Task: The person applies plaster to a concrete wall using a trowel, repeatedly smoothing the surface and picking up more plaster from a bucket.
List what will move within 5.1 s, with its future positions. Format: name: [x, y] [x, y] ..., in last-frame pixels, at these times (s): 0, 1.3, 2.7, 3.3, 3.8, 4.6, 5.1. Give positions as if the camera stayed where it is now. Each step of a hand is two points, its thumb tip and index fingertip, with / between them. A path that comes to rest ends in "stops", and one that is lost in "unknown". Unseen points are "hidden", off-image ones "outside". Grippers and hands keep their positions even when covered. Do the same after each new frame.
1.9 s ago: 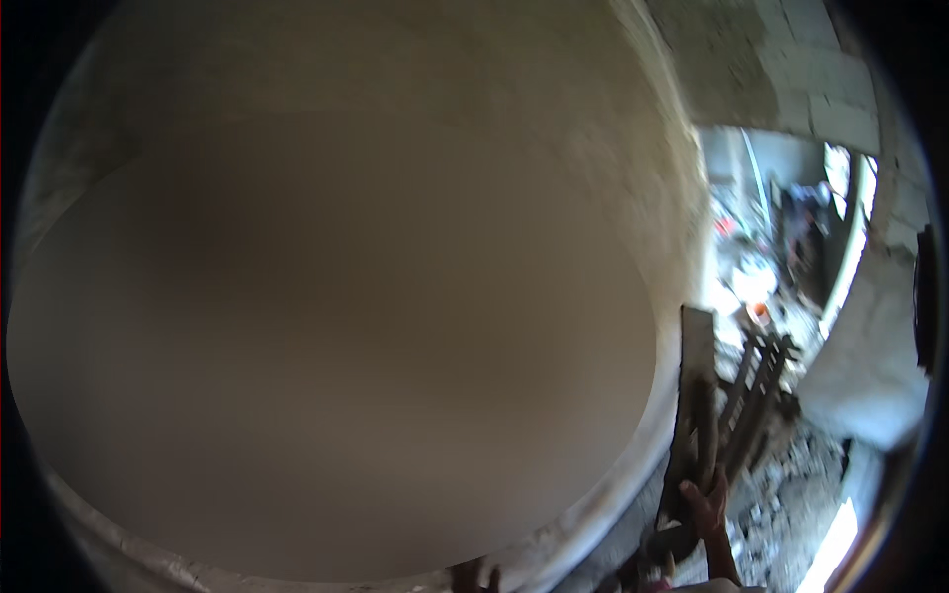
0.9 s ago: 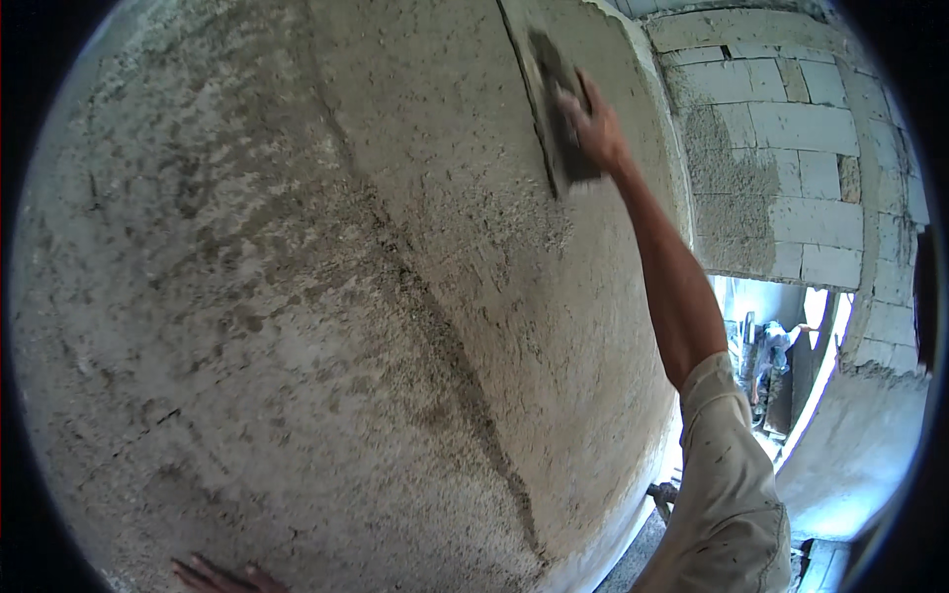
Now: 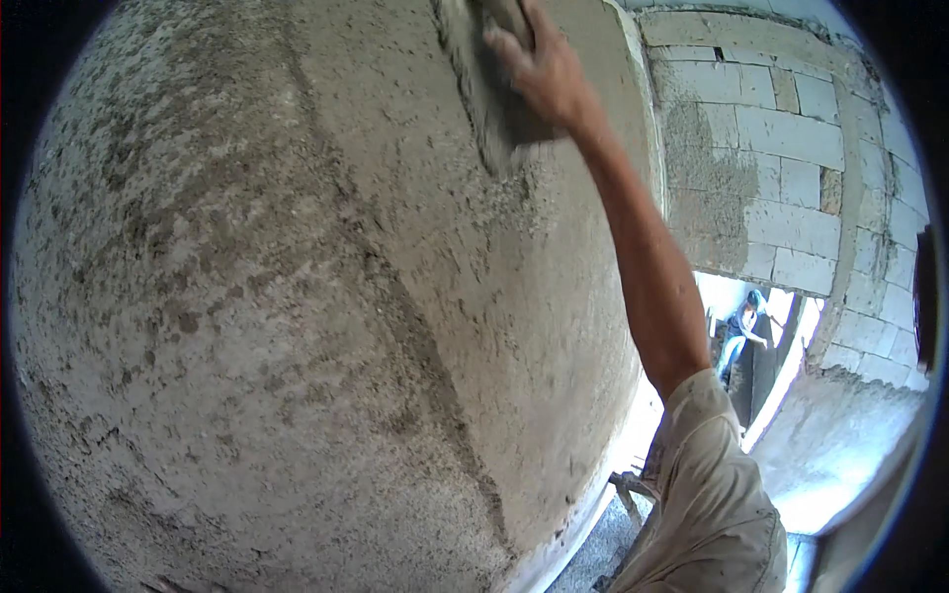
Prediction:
long rectangular plastering float: [494, 62] [424, 29] outside [507, 73] [487, 291] [572, 202] [553, 537]
right hand: [499, 37]/outside outside outside [499, 26]/outside [500, 364]/[548, 298] [569, 189]/[598, 157] [545, 541]/[543, 540]

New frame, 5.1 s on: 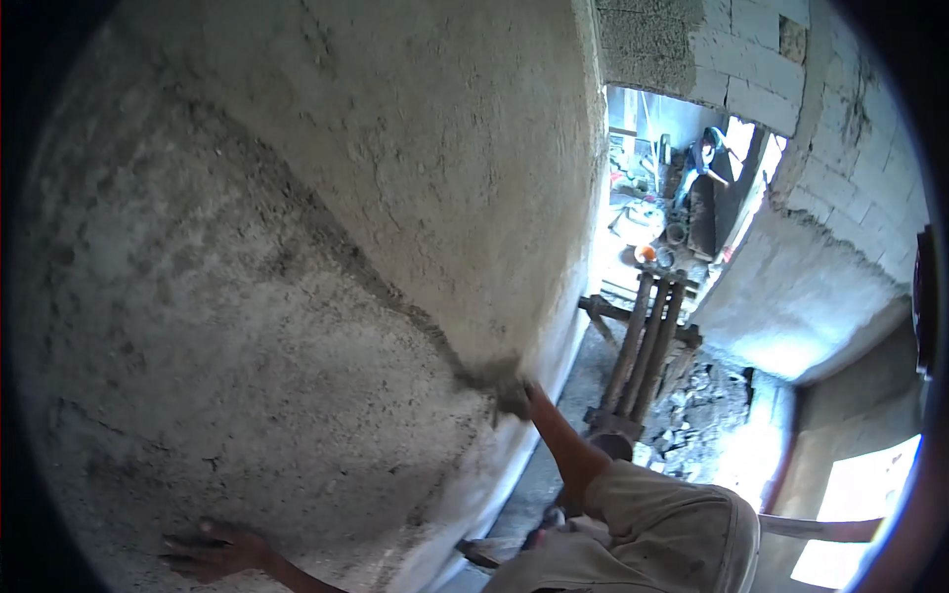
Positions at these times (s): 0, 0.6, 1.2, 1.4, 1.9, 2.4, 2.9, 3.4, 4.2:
long rectangular plastering float: [501, 385] [624, 448] [465, 508] [491, 511] [593, 546] [605, 514] [438, 269] [488, 183] [306, 110]
right hand: [494, 391]/[494, 390] [595, 465]/[632, 461] [445, 514]/[484, 506] [447, 514]/[480, 499] [578, 550]/[605, 540] [601, 529]/[628, 513] [451, 346]/[484, 286] [484, 197]/[508, 178] [358, 165]/[376, 103]

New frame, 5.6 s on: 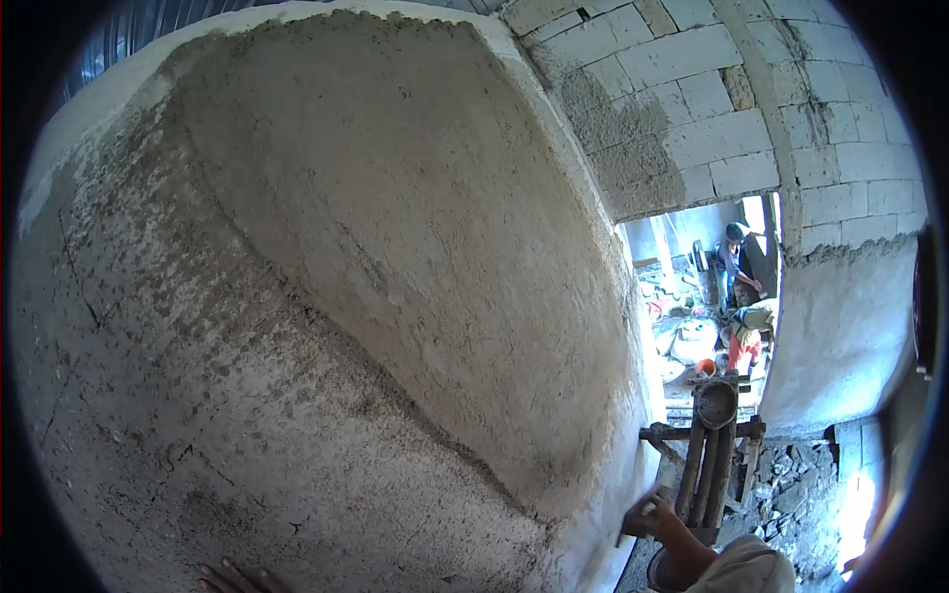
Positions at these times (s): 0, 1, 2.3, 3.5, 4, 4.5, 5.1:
long rectangular plastering float: [638, 517] [626, 526] [636, 383] hidden [703, 449] [718, 388] [711, 395]
left hand: [265, 562]/[222, 551] [259, 577]/[217, 566] [282, 564]/[240, 557] [314, 475]/[275, 483] [584, 511]/[558, 504] [627, 570]/[599, 586] [643, 576]/[622, 590]
right hand: [652, 499]/[648, 504] [629, 531]/[646, 516] [638, 420]/[658, 390] [604, 353]/[613, 354] [700, 447]/[715, 444] [718, 399]/[729, 386] [723, 482]/[725, 464]

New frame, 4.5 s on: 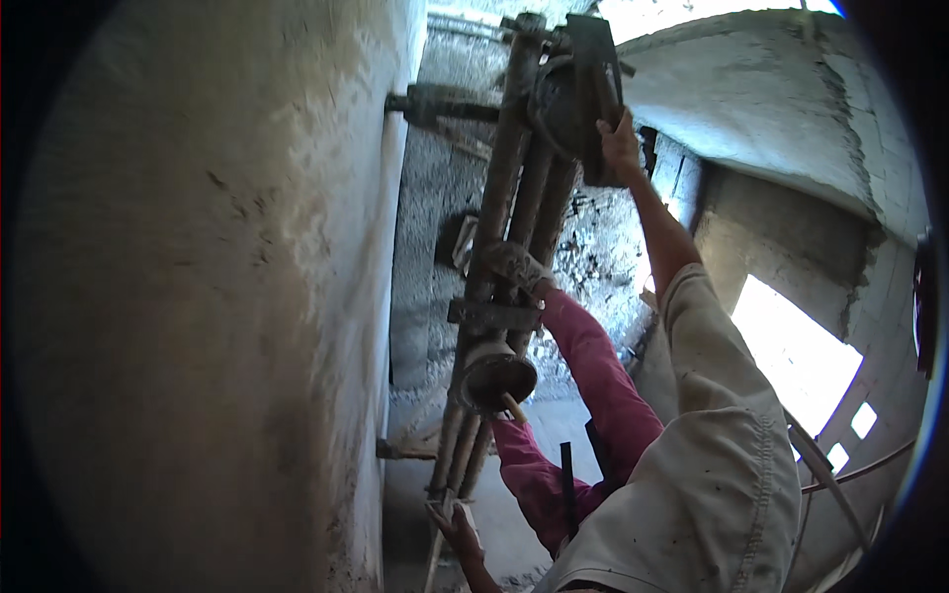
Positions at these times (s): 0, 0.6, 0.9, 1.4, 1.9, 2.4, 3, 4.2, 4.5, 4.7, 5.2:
long rectangular plastering float: [598, 98] [574, 101] stops
black bucket with wire handle: [498, 380] [498, 380] [494, 381] [495, 380] [475, 434] outside outside outside outside outside outside
pointed trowel with wooden handle: [509, 402] [509, 402] [507, 404] [514, 410] [522, 426] [544, 503] [606, 510] [542, 588] outside outside hidden
left hand: [457, 509]/[426, 510] [459, 432]/[435, 436] [467, 402]/[444, 396] [511, 415]/[503, 416] [486, 458]/[491, 451] outside outside outside outside outside outside/[361, 591]
right hand: [591, 122]/[620, 106] [589, 352]/[595, 312] [585, 381]/[587, 348] [586, 369]/[583, 348] [548, 448]/[526, 438] [557, 525]/[533, 513] [659, 546]/[634, 551] outside/[584, 559] outside/[537, 574] outside unknown

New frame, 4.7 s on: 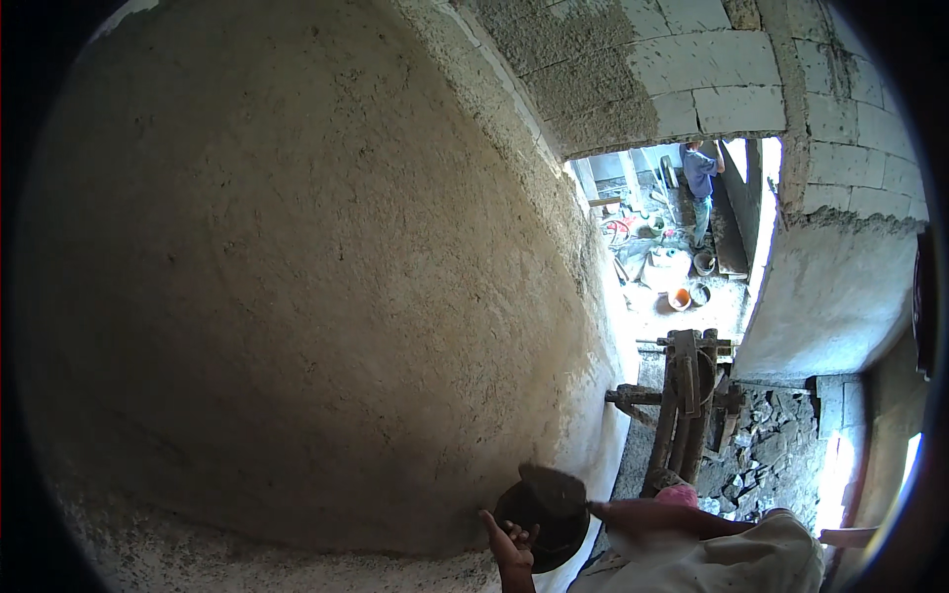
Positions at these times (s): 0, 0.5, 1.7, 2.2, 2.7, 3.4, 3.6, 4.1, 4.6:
black bucket with wire handle: [540, 525] [539, 532] [533, 524] [551, 516] [550, 515] [553, 534] [554, 531] [564, 519] [579, 500]
pointed trowel with wooden handle: [566, 497] [663, 50] [588, 527] [608, 520] [641, 280] [301, 455] [546, 496] [589, 527] [604, 487]
left hand: [481, 514]/[508, 528] [489, 544]/[507, 537] [550, 518]/[549, 511] [530, 506]/[548, 503] [499, 513]/[521, 511] [488, 542]/[505, 536] [499, 536]/[515, 535] [547, 508]/[556, 508] [522, 485]/[544, 484]
right hand: [605, 505]/[596, 519] [611, 99]/[648, 88] [590, 532]/[594, 521] [628, 532]/[624, 522] [673, 337]/[663, 337] [402, 500]/[374, 461] [586, 515]/[577, 497] [605, 547]/[596, 539] [631, 490]/[629, 497]

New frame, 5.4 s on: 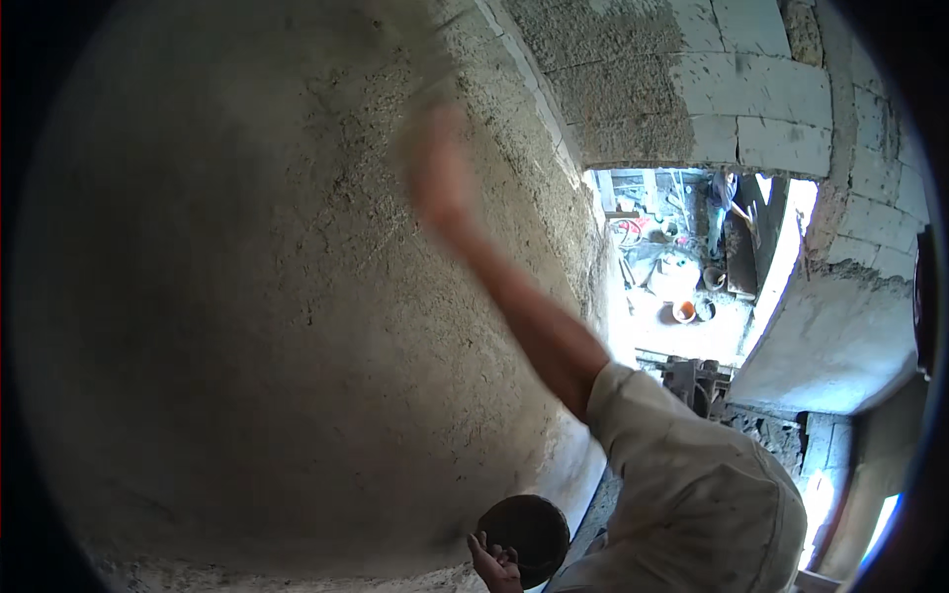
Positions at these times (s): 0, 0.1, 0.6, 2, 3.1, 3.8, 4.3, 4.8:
long rectangular plastering float: [685, 380] [685, 380] [685, 380] [685, 380] [685, 380] [685, 380] [685, 380] [678, 407]
black bucket with wire handle: [522, 540] [522, 548] [532, 551] [515, 540] [534, 567] [571, 502] [605, 476] [637, 461]
pointed trowel with wooden handle: [430, 82] [487, 246] [570, 536] [731, 149] [534, 578] [593, 515] [622, 492] [652, 479]
left hand: [466, 541]/[481, 532] [464, 549]/[480, 543] [494, 550]/[502, 547] [456, 547]/[478, 541] [488, 571]/[509, 569] [556, 511]/[563, 517] [609, 483]/[610, 488] [646, 472]/[646, 474]
right hand: [446, 149]/[470, 116] [310, 421]/[296, 381] [588, 553]/[583, 542] [669, 236]/[710, 212] outside/[541, 577] [673, 535]/[681, 514] [683, 467]/[695, 455] [668, 430]/[686, 419]

